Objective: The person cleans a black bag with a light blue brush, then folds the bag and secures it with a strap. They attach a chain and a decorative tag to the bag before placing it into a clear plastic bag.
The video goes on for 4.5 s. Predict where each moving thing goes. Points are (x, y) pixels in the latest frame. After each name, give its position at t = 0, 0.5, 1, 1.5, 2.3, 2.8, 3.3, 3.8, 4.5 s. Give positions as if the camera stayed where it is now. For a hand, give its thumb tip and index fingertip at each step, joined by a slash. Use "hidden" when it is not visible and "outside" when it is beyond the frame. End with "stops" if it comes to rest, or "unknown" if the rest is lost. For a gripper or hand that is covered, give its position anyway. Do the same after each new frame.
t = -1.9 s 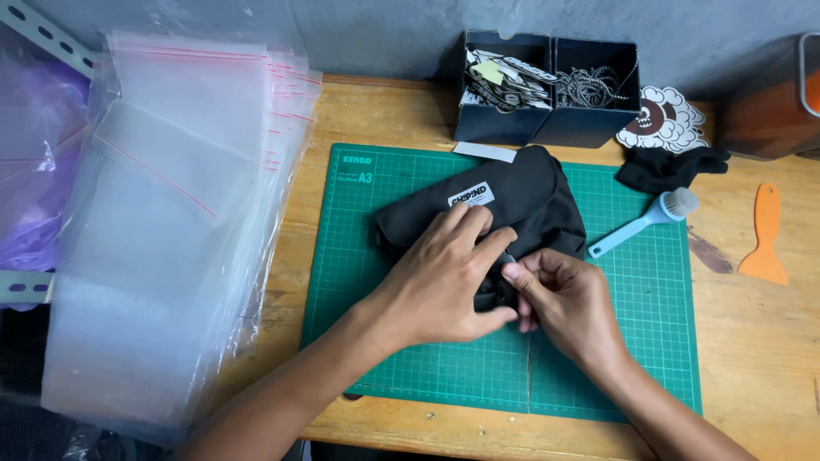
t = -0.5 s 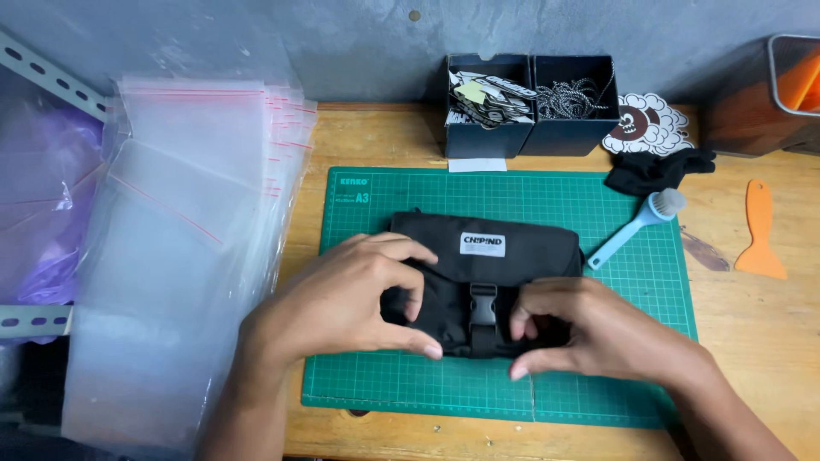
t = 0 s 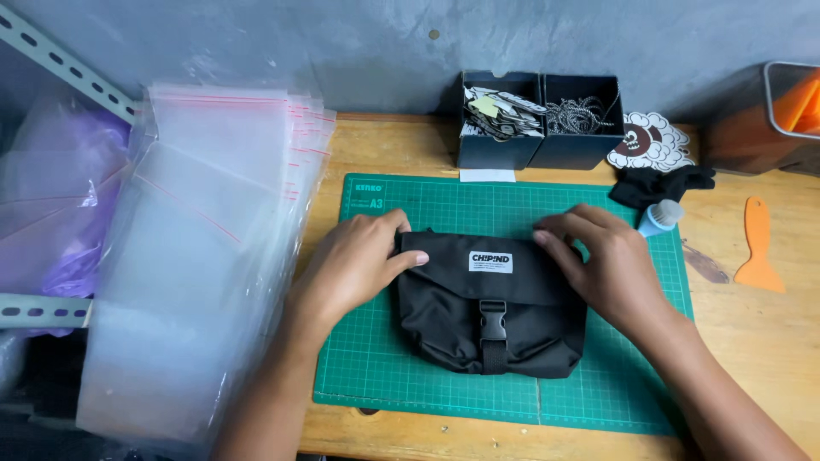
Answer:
small white label sticker: (487, 175) (477, 195) (466, 195) (456, 209) hidden hidden hidden hidden hidden
clear plastic zip bag: (167, 269) (167, 269) (167, 269) (167, 269) (185, 273) (193, 275) (222, 201) (338, 200) (440, 203)
left hand: (415, 260)/(404, 238) (454, 232)/(426, 213) (449, 229)/(447, 199) (443, 198)/(442, 197) (313, 165)/(319, 174) (196, 162)/(221, 153) (167, 142)/(177, 162) (433, 207)/(416, 220) (445, 209)/(426, 236)
right hand: (539, 237)/(537, 229) (498, 199)/(501, 196) (489, 192)/(503, 200) (468, 208)/(463, 198) (439, 116)/(428, 110) (247, 235)/(242, 223) (284, 143)/(292, 144) (443, 241)/(440, 239) (513, 255)/(505, 256)

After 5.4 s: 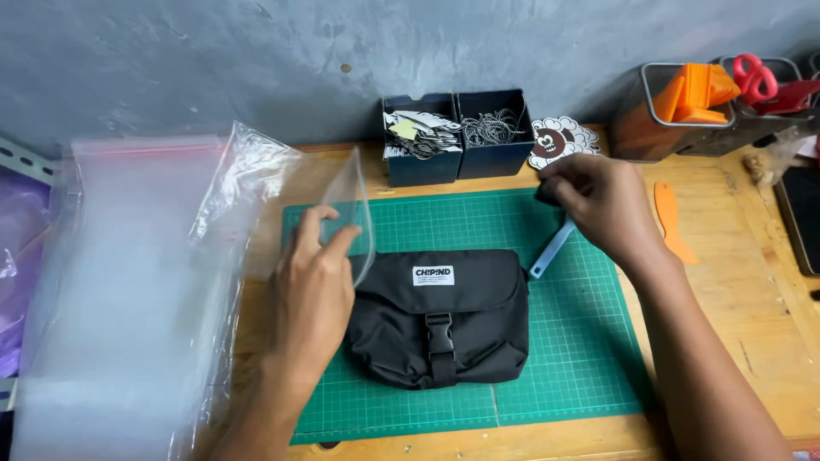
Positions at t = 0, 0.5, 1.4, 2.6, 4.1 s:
black buckle bag: (438, 318) (440, 318) (445, 308) (441, 305) (422, 314)
clear plastic zip bag: (292, 205) (273, 197) (287, 198) (275, 203) (275, 203)
left hand: (334, 256)/(354, 230) (324, 247)/(345, 220) (402, 254)/(370, 228) (421, 298)/(415, 256) (441, 281)/(436, 252)
right hand: (552, 183)/(541, 181) (493, 278)/(466, 258) (480, 230)/(506, 252) (470, 220)/(478, 242) (455, 261)/(441, 229)

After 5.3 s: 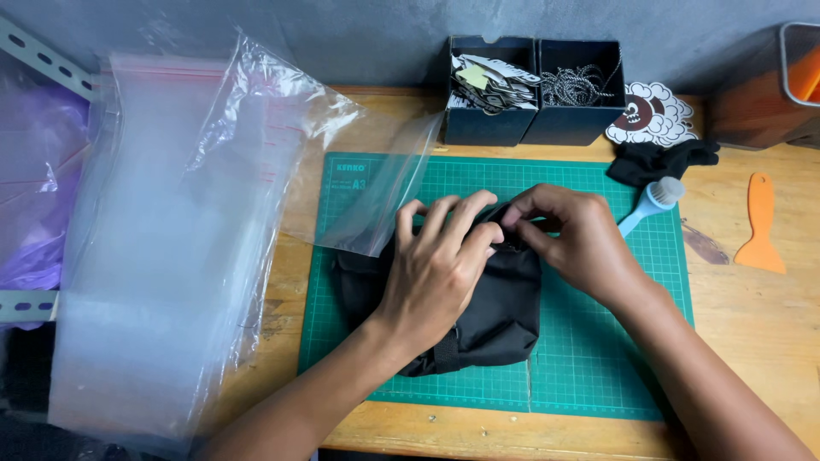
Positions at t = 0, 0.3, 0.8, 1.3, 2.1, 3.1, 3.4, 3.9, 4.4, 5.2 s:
black buckle bag: (455, 297) (455, 298) (451, 297) (448, 298) (486, 245) (452, 268) (456, 267) (459, 264) (462, 261) (466, 259)
left hand: (487, 238)/(493, 241) (488, 242)/(492, 235) (483, 293)/(500, 271) (408, 259)/(405, 246) (413, 262)/(392, 236) (513, 253)/(522, 253) (530, 209)/(536, 224) (521, 227)/(522, 221) (525, 219)/(528, 211) (532, 209)/(528, 209)
right hand: (515, 223)/(507, 225) (514, 234)/(514, 227) (525, 255)/(521, 257) (535, 247)/(543, 265) (579, 215)/(592, 238) (543, 233)/(550, 242) (541, 231)/(557, 242) (534, 231)/(537, 229) (606, 80)/(612, 72) (727, 153)/(737, 193)

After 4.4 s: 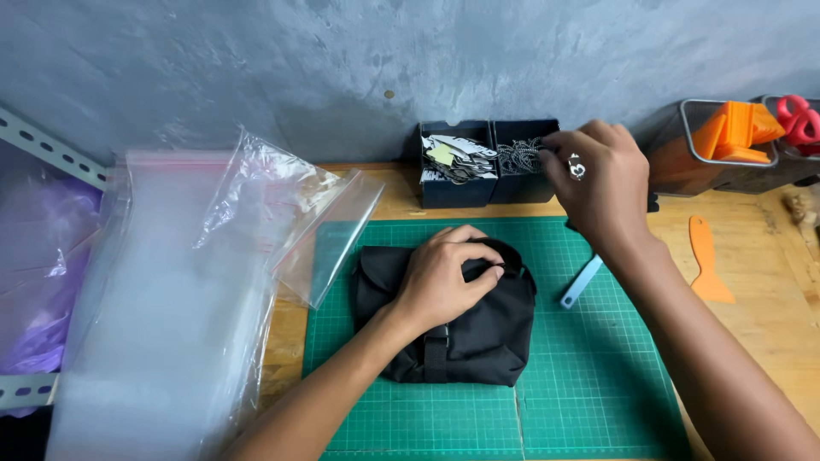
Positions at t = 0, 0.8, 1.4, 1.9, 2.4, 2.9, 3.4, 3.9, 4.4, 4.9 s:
metal ball chain: hidden hidden (522, 255) (523, 257) (516, 261) (512, 269) (508, 261) (530, 274) (542, 264) (547, 260)
black cloth: (651, 202) (651, 202) (651, 202) (651, 202) (651, 202) (651, 202) (651, 202) (651, 202) (651, 202) (614, 206)
left hand: (496, 271)/(498, 263) (501, 262)/(498, 262) (495, 269)/(497, 264) (494, 266)/(495, 262) (492, 266)/(496, 264) (490, 272)/(492, 264) (498, 261)/(493, 258) (522, 283)/(528, 273) (521, 273)/(542, 268) (532, 272)/(542, 268)
right hand: (548, 151)/(551, 146) (641, 210)/(656, 241) (517, 268)/(514, 262) (511, 268)/(512, 263) (506, 270)/(509, 269) (502, 274)/(505, 275) (514, 265)/(518, 264) (525, 274)/(518, 271) (544, 271)/(541, 268) (598, 245)/(582, 218)

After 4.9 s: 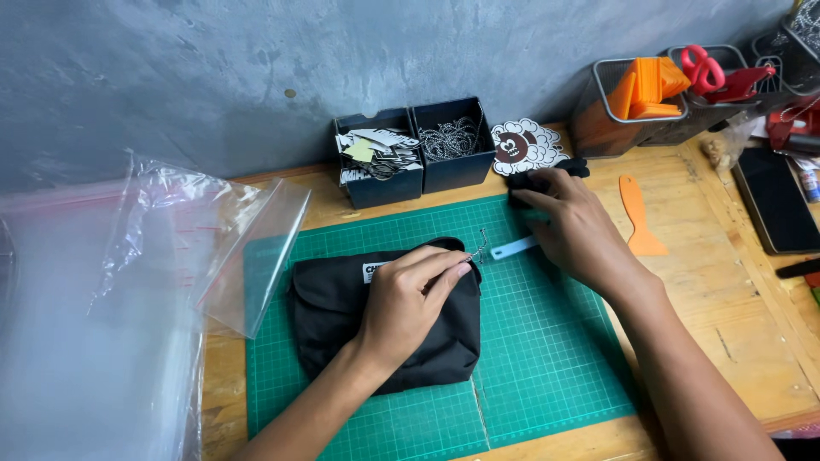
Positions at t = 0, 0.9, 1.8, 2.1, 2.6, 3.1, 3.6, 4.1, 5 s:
metal ball chain: (479, 248) (475, 276) (460, 271) (465, 263) (466, 265) (470, 264) (455, 250) (453, 248) (452, 262)
skull and crossbones tag: (518, 147) (533, 167) (555, 321) (555, 321) (555, 321) (555, 321) (489, 295) (486, 260) (472, 274)
light blue brush: (523, 245) (509, 210) (528, 214) stops
black cloth: (545, 179) (597, 199) (577, 192) stops
left hand: (466, 263)/(476, 257) (471, 266)/(477, 264) (445, 253)/(456, 257) (453, 252)/(464, 255) (459, 269)/(463, 277) (467, 268)/(463, 275) (453, 261)/(453, 266) (455, 262)/(455, 266) (455, 265)/(461, 264)
right hand: (535, 221)/(516, 196) (514, 186)/(524, 156) (479, 306)/(484, 270) (473, 284)/(490, 290) (474, 274)/(486, 279) (476, 264)/(487, 268) (474, 245)/(469, 239) (495, 239)/(479, 198) (479, 255)/(462, 210)

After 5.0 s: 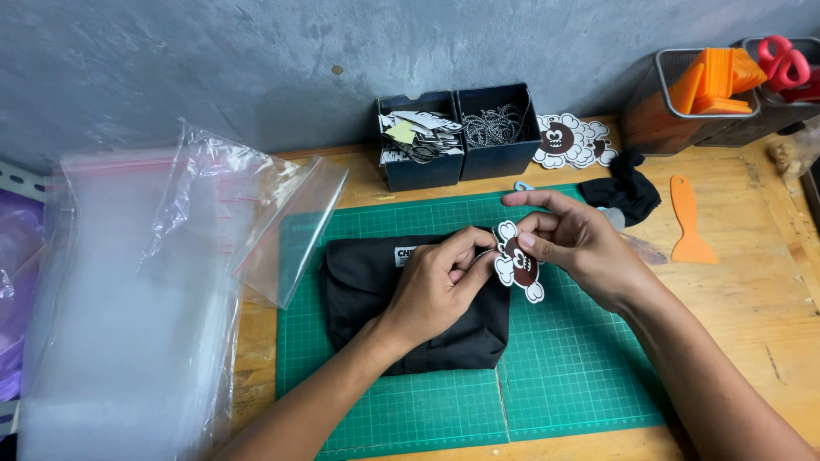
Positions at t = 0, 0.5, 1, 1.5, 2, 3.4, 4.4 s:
metal ball chain: (489, 251) (491, 251) (487, 235) (493, 237) (490, 252) (472, 248) (484, 241)
skull and crossbones tag: (519, 261) (521, 262) (522, 259) (521, 257) (519, 258) (508, 262) (477, 279)
left hand: (493, 254)/(498, 253) (490, 256)/(497, 256) (486, 247)/(487, 256) (493, 253)/(493, 256) (493, 256)/(497, 255) (484, 259)/(481, 267) (469, 242)/(488, 241)
right hand: (517, 247)/(502, 199) (515, 247)/(504, 205) (522, 237)/(505, 221) (521, 236)/(506, 217) (521, 237)/(504, 219) (507, 245)/(498, 219) (500, 252)/(504, 256)

